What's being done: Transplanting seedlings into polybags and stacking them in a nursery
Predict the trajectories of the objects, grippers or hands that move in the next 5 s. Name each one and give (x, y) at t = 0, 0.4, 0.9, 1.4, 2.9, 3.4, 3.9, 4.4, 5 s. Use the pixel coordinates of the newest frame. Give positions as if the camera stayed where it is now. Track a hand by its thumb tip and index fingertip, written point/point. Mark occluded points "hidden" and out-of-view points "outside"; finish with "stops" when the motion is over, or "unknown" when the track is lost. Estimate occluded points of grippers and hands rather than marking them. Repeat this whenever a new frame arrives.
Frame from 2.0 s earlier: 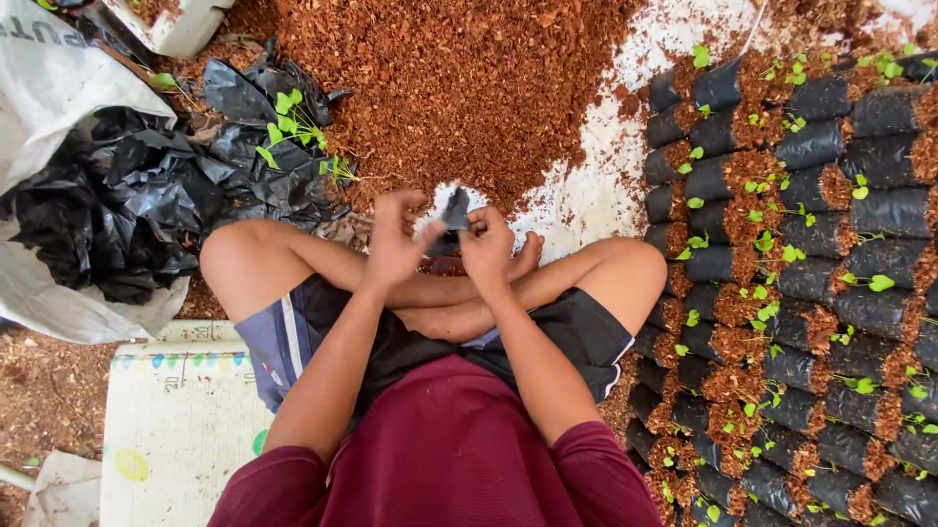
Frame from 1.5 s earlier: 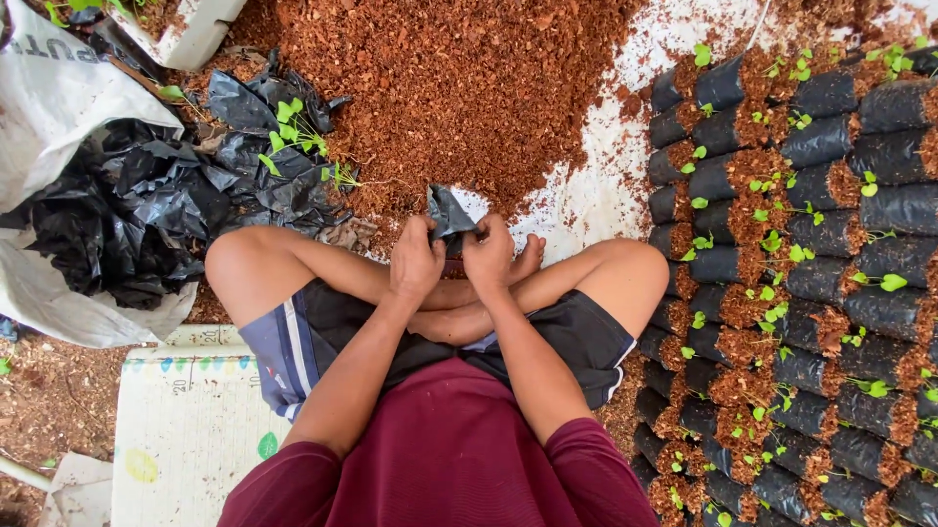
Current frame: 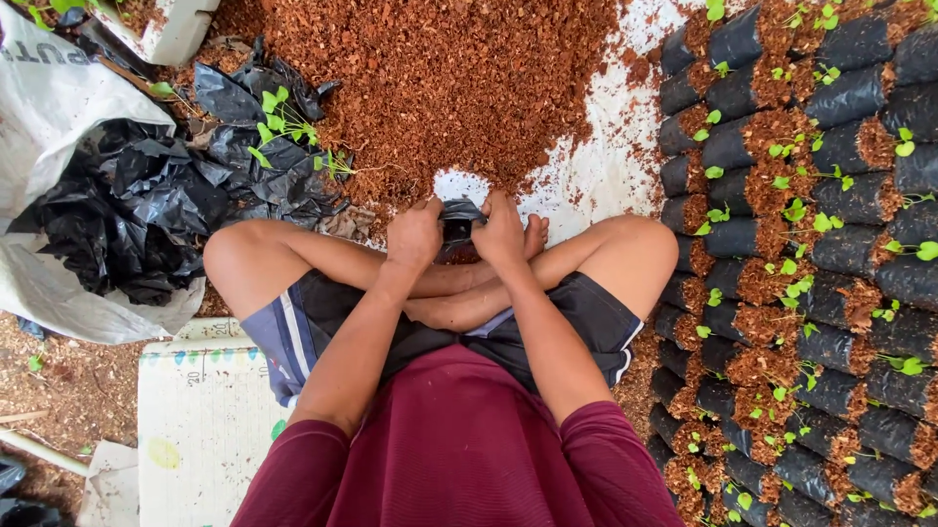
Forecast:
black plastic polybag: (459, 224) (512, 198) (518, 166) (533, 128) (545, 166) (531, 145) (541, 162) (529, 189) (492, 189)
left hand: (435, 223)/(437, 214) (453, 227)/(462, 220) (447, 194)/(455, 182) (483, 20)/outside (468, 190)/(476, 183) (449, 155)/(468, 117) (492, 167)/(482, 152) (462, 193)/(459, 166) (464, 191)/(457, 175)
right hand: (481, 226)/(487, 213) (488, 212)/(484, 202) (486, 203)/(473, 192) (482, 201)/(473, 169) (482, 198)/(484, 168) (479, 204)/(484, 169) (475, 199)/(480, 174) (487, 211)/(492, 172) (479, 198)/(489, 181)

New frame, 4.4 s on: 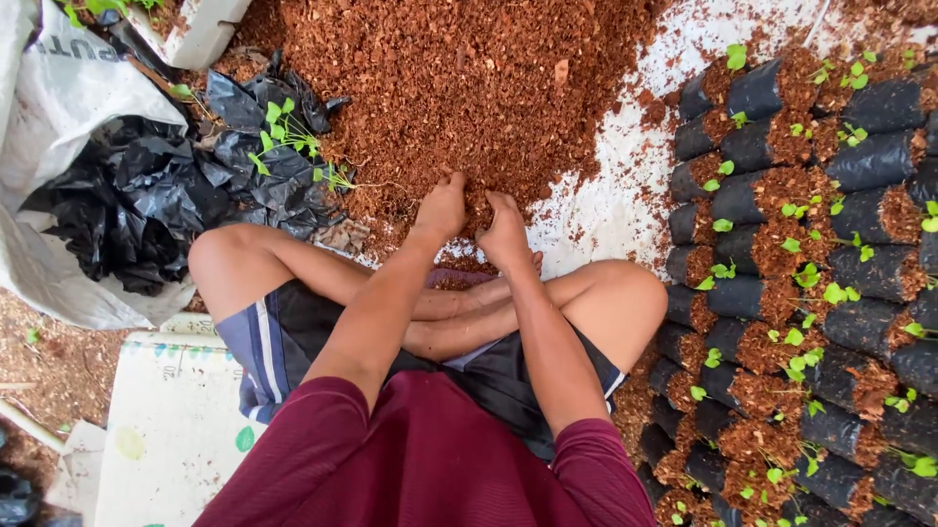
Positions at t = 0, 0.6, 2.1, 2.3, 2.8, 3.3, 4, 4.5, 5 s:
black plastic polybag: (475, 217) (460, 214) (447, 237) (425, 246) (425, 226) (416, 235) (285, 264) stops
green seedling with broad leaves: hidden hidden hidden hidden (325, 175) (325, 175) (351, 187) (374, 197) (400, 199)
small green seedling with long root: (336, 179) (336, 179) (336, 179) (336, 179) (336, 179) (336, 179) (356, 194) (374, 209) (397, 216)
left hand: (462, 211)/(461, 184) (463, 209)/(459, 193) (460, 252)/(468, 206) (469, 259)/(464, 215) (429, 221)/(442, 199) (437, 209)/(444, 188) (351, 192)/(351, 192) (343, 187)/(351, 176) (400, 225)/(402, 217)
right hand: (478, 232)/(488, 194) (472, 218)/(486, 202) (478, 213)/(493, 206) (473, 219)/(488, 207) (465, 225)/(489, 208) (482, 213)/(488, 209) (468, 214)/(487, 190) (410, 215)/(410, 200) (401, 226)/(400, 210)

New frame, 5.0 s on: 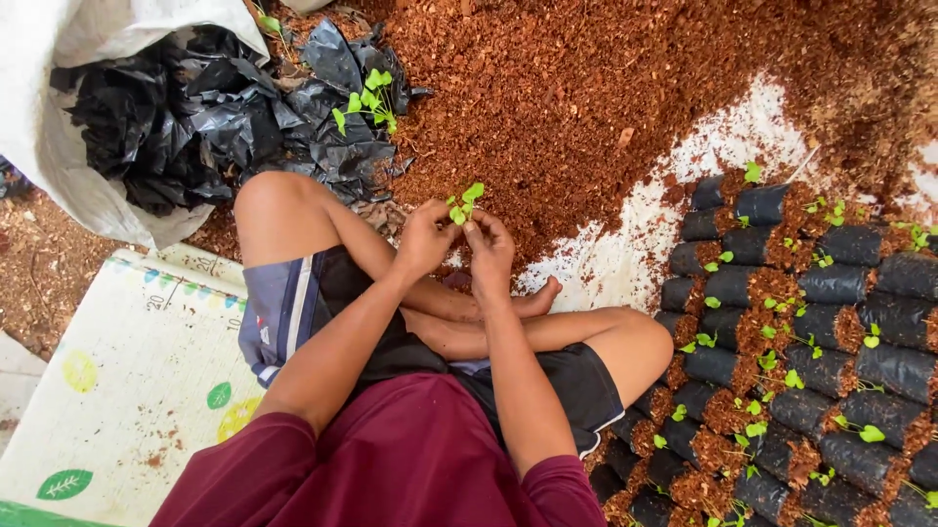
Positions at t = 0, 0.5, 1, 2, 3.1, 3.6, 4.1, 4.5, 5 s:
black plastic polybag: (483, 232) (483, 232) (483, 232) (483, 232) (483, 232) (483, 232) (483, 232) (483, 232) (518, 253)
green seedling with broad leaves: (469, 199) (495, 193) (563, 146) (467, 220) (459, 233) (461, 230) (465, 238) (462, 245) (449, 235)
small green seedling with long root: (457, 214) (413, 191) (384, 177) (461, 155) stops
left hand: (455, 223)/(459, 216) (431, 203)/(433, 201) (406, 188)/(406, 187) (455, 220)/(458, 215) (452, 233)/(458, 225) (461, 235)/(462, 212) (468, 239)/(468, 227) (469, 247)/(471, 240) (452, 235)/(456, 228)
right hand: (467, 224)/(471, 210) (483, 212)/(481, 204) (546, 165)/(548, 157) (482, 218)/(474, 208) (467, 246)/(465, 225) (477, 228)/(473, 223) (486, 227)/(469, 239) (476, 240)/(465, 241) (512, 268)/(519, 240)

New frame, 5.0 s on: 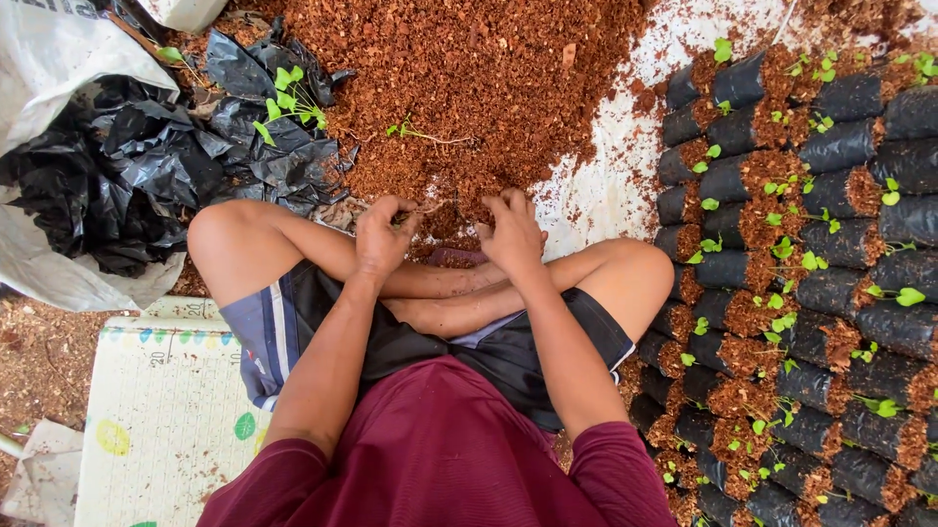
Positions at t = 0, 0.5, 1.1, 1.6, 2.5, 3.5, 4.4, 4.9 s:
black plastic polybag: (469, 217) (466, 208) (490, 209) (482, 201) (495, 192) (475, 212) (683, 234) outside
green seedling with broad leaves: (410, 217) (424, 219) hidden hidden (470, 203) (477, 209) (655, 235) outside
left hand: (414, 216)/(415, 208) (440, 222)/(432, 216) (472, 209)/(472, 204) (464, 215)/(473, 206) (487, 152)/(500, 155) (468, 208)/(474, 182) (418, 193)/(410, 191) (434, 209)/(430, 200)
right hand: (482, 232)/(482, 202) (484, 231)/(480, 202) (485, 229)/(492, 204) (487, 240)/(480, 205) (484, 235)/(483, 197) (481, 218)/(490, 187) (669, 244)/(657, 252) outside

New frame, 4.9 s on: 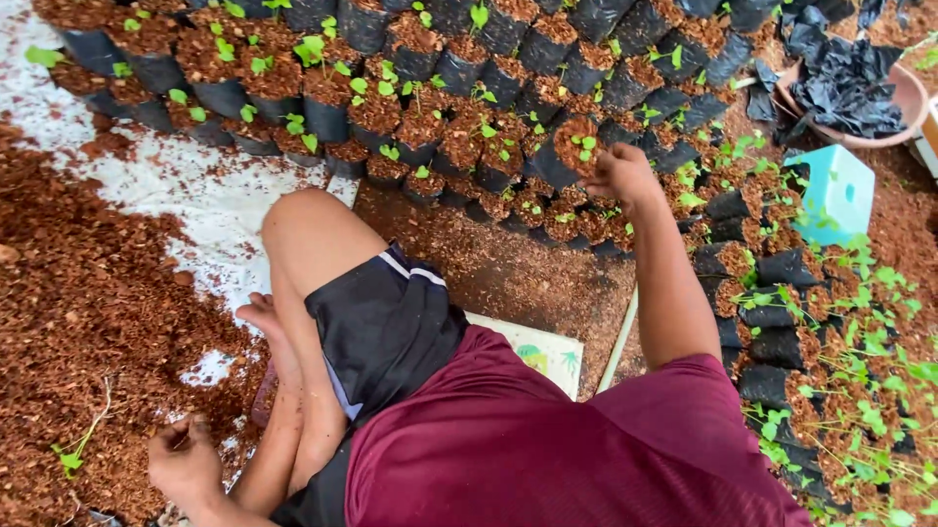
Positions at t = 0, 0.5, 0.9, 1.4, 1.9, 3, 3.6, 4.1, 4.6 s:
black plastic polybag: (569, 152) (552, 175) (533, 201) (538, 193) (529, 186) hidden hidden hidden hidden
black plastic polybag: hidden hidden hidden hidden hidden hidden hidden outside (145, 456)
green seedling with broad leaves: (585, 146) (577, 179) (557, 200) (554, 190) (538, 171) hidden hidden hidden hidden
left hand: (199, 420)/(186, 424) (207, 423)/(194, 423) (216, 424)/(207, 421) (221, 424)/(211, 421) (225, 422)/(214, 420) (256, 425)/(256, 421) (173, 340)/(156, 328) outside (122, 489)/(119, 493)
right hand: (598, 155)/(596, 160) (568, 200)/(572, 187) (556, 213)/(548, 202) (563, 202)/(566, 201) (550, 183)/(548, 181) (545, 180)/(562, 170) (442, 162)/(452, 153) (230, 177)/(237, 145) (178, 430)/(138, 402)

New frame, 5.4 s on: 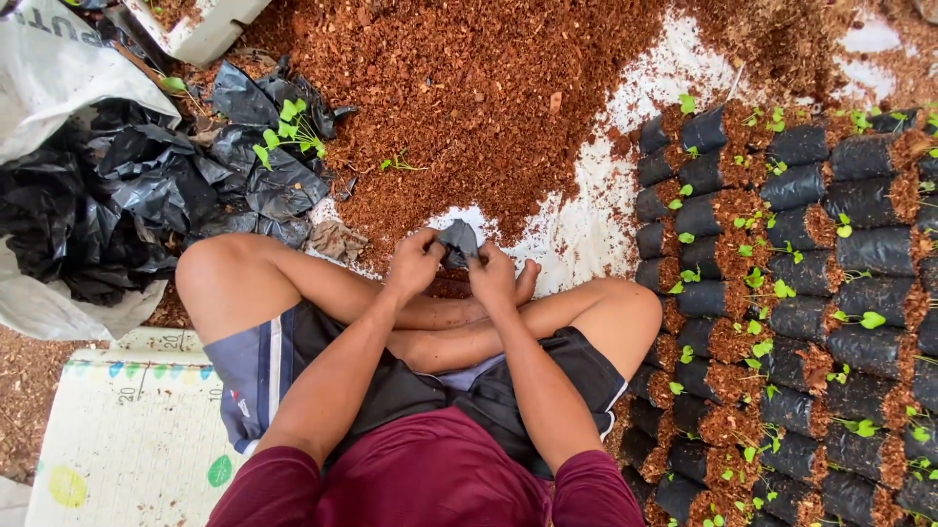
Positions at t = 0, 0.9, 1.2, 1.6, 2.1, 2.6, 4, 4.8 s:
black plastic polybag: (457, 242) (456, 239) (457, 244) (457, 248) (456, 253) (465, 231) (481, 215) (469, 223)
left hand: (443, 245)/(448, 240) (434, 239)/(434, 225) (437, 244)/(433, 235) (437, 255)/(434, 238) (427, 256)/(442, 239) (442, 232)/(455, 225) (496, 179)/(471, 158) (464, 175)/(474, 165)
right hand: (465, 254)/(472, 260) (481, 256)/(490, 238) (480, 253)/(487, 249) (470, 262)/(486, 251) (478, 254)/(472, 247) (490, 244)/(476, 228) (476, 229)/(479, 218) (482, 244)/(477, 218)

